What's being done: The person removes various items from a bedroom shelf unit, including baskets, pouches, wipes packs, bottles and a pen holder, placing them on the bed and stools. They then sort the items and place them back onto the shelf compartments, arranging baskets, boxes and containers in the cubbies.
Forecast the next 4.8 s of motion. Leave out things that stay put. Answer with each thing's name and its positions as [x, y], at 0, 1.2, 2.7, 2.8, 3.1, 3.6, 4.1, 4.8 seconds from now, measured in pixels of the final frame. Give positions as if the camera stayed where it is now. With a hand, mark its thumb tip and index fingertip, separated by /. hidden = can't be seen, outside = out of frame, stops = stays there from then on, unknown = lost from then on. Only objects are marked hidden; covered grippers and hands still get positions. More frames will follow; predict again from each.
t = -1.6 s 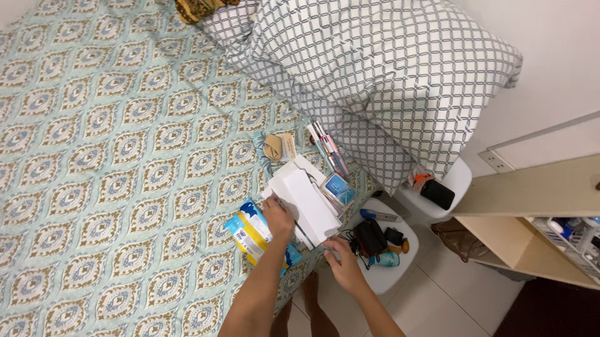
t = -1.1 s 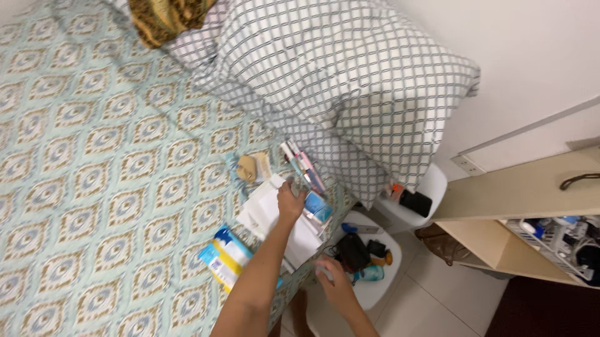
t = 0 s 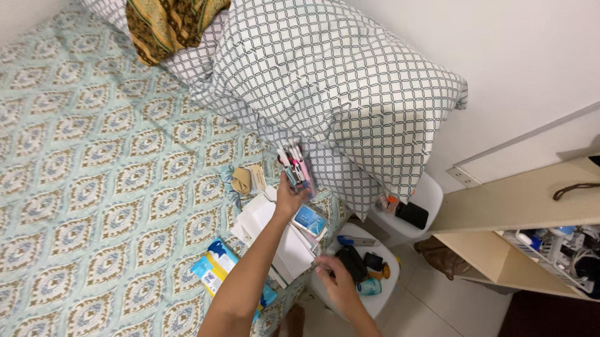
clear pen holder with pens and scissors: [296, 173] outside outside outside outside outside outside outside
small white tube: [329, 272] hidden outside outside outside hidden hidden hidden
left hand: [307, 190]/[287, 169] outside outside outside outside outside outside outside
right hand: [319, 269]/[316, 263] outside/[510, 316] outside outside outside outside outside outside

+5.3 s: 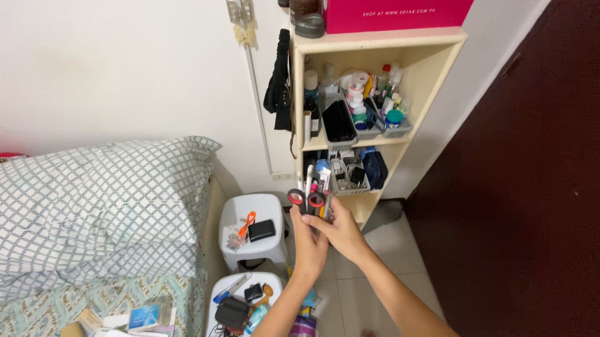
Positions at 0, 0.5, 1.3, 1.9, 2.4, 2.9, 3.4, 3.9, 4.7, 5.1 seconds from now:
clear pen holder with pens and scissors: [310, 203] [347, 165] [340, 153] [339, 150] [336, 151] [338, 152] [351, 138] [350, 135] [347, 102] [330, 86]
left hand: [322, 226]/[306, 198] [357, 188]/[340, 164] [350, 170]/[329, 150] [352, 166]/[329, 146] [350, 167]/[328, 146] [351, 170]/[329, 149] [359, 160]/[340, 136] [357, 159]/[338, 142] [338, 133]/[328, 118] [335, 148]/[333, 136]
right hand: [306, 219]/[310, 197] [355, 186]/[350, 165] [344, 168]/[341, 154] [344, 167]/[343, 158] [341, 168]/[339, 158] [344, 170]/[341, 161] [353, 153]/[349, 144] [355, 151]/[349, 143] [346, 115]/[344, 106] [327, 96]/[331, 84]

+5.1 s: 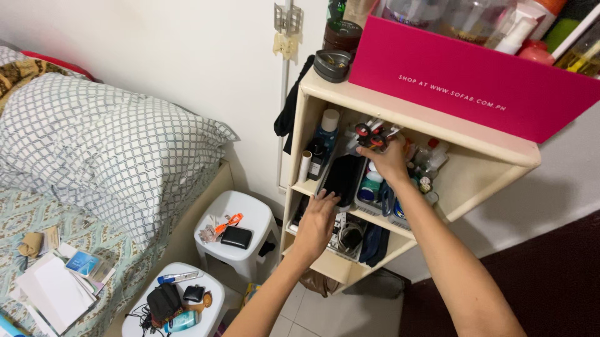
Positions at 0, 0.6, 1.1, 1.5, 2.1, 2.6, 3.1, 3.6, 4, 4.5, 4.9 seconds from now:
clear pen holder with pens and scissors: [367, 139] [356, 133] [355, 136] [354, 136] [353, 136] [352, 137] [351, 139] [352, 138] stops
right hand: [358, 149]/[371, 137] [351, 148]/[361, 136] [353, 151]/[361, 135] [353, 152]/[359, 145] [351, 153]/[359, 141] [351, 154]/[359, 142] [351, 154]/[362, 138] [352, 153]/[363, 137] [357, 150]/[364, 134] [349, 187]/[348, 180] [356, 231]/[359, 212]

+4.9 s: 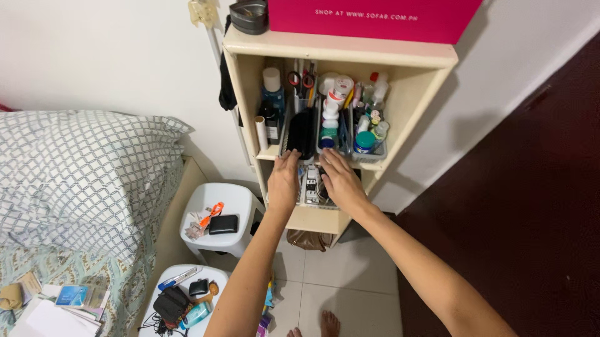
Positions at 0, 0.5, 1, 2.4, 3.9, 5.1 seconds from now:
left hand: [292, 166]/[297, 152] [292, 168]/[296, 150] [291, 171]/[297, 153] [293, 171]/[296, 152] [204, 290]/[194, 272] [251, 284]/[247, 277]
right hand: [324, 175]/[322, 157] [355, 108]/[348, 93] [346, 98]/[353, 84] [345, 95]/[346, 77] [211, 277]/[196, 268] [270, 270]/[266, 269]

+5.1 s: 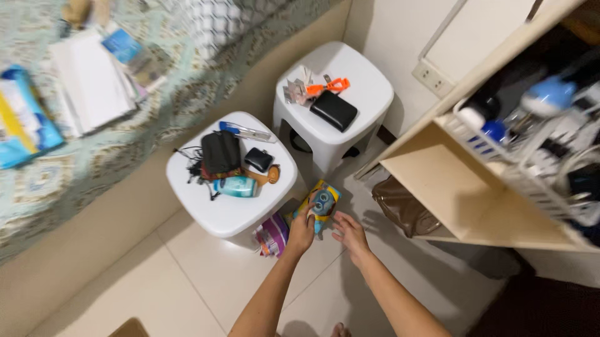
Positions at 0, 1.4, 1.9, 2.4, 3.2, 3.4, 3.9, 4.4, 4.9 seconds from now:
yellow and blue wipes pack: [319, 203] [389, 219] [472, 208] [491, 199] [494, 192] [477, 184] [430, 135] [435, 137] [435, 140]
yellow and blue wipes pack: hidden [332, 228] [332, 228] [332, 228] [332, 228] [332, 228] [332, 228] [317, 216] [313, 208]
left hand: [313, 214]/[314, 203] [370, 227]/[367, 204] [454, 207]/[452, 195] [477, 196]/[479, 181] [449, 204]/[470, 192] [426, 202]/[441, 188] [356, 202]/[361, 196] [310, 212]/[310, 199] [307, 210]/[289, 207]
right hand: [342, 217]/[336, 211] [388, 240]/[395, 228] [453, 227]/[454, 224] [460, 216]/[461, 211] [478, 188]/[502, 186] [465, 182]/[494, 184] [414, 134]/[449, 124] [429, 135]/[444, 125] [322, 212]/[336, 206]

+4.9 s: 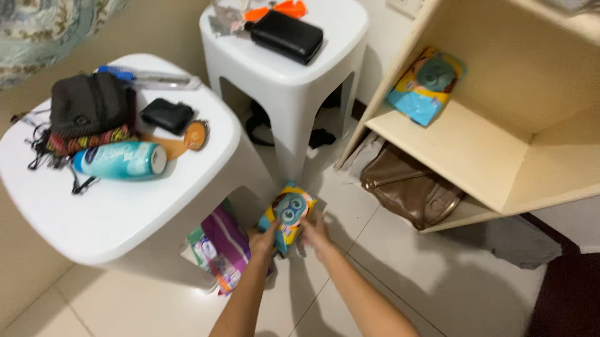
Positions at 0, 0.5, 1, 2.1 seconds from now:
yellow and blue wipes pack: [287, 214] [292, 214] [317, 229] [360, 176]
left hand: [280, 219]/[257, 221] [297, 216]/[282, 217] [298, 221]/[301, 211] [308, 169]/[311, 149]
right hand: [300, 219]/[317, 210] [303, 222]/[309, 214] [351, 201]/[331, 201] [369, 198]/[376, 152]

